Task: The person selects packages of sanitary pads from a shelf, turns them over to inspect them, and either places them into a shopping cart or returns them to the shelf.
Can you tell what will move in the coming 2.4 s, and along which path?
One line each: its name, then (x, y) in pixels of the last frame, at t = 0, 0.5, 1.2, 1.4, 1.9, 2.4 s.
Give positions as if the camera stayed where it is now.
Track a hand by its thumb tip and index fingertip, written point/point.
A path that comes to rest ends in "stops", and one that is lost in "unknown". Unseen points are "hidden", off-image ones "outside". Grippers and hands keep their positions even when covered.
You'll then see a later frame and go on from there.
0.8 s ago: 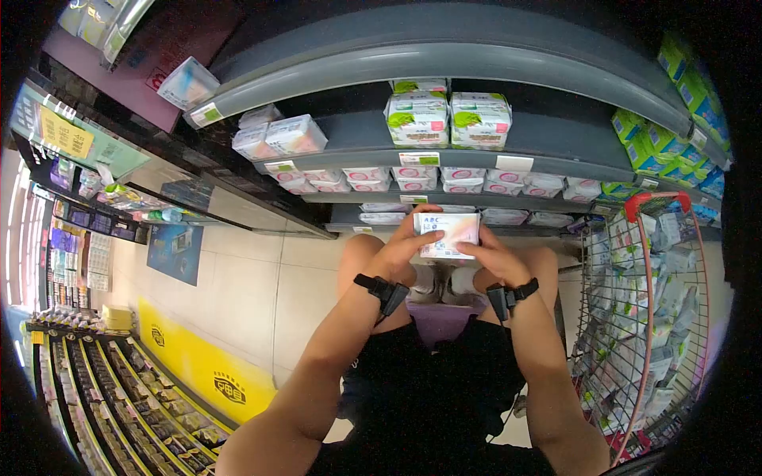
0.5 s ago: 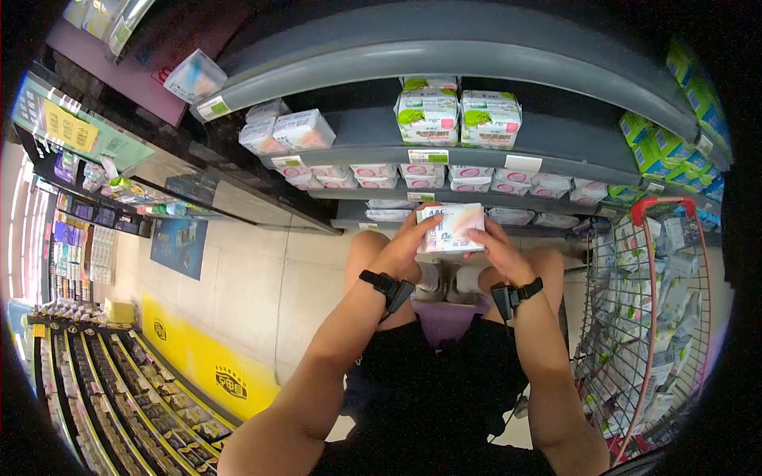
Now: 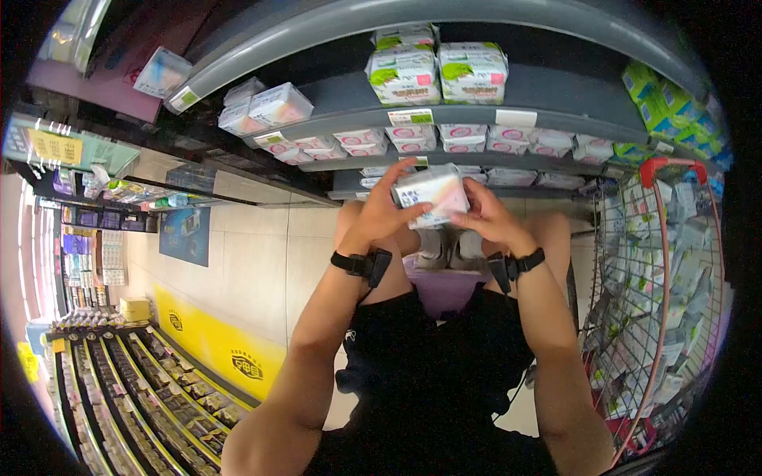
white and pastel ABC sanitary pad package: (430, 196) (435, 192) (457, 216) (458, 222) (455, 213) (454, 212)
left hand: (427, 206)/(416, 164) (424, 190)/(423, 179) (450, 230)/(456, 192) (449, 228)/(456, 196) (437, 222)/(443, 191) (439, 222)/(446, 190)
right hand: (453, 215)/(451, 186) (473, 195)/(466, 201) (483, 217)/(462, 190) (482, 228)/(463, 195) (478, 205)/(469, 192) (485, 197)/(475, 188)

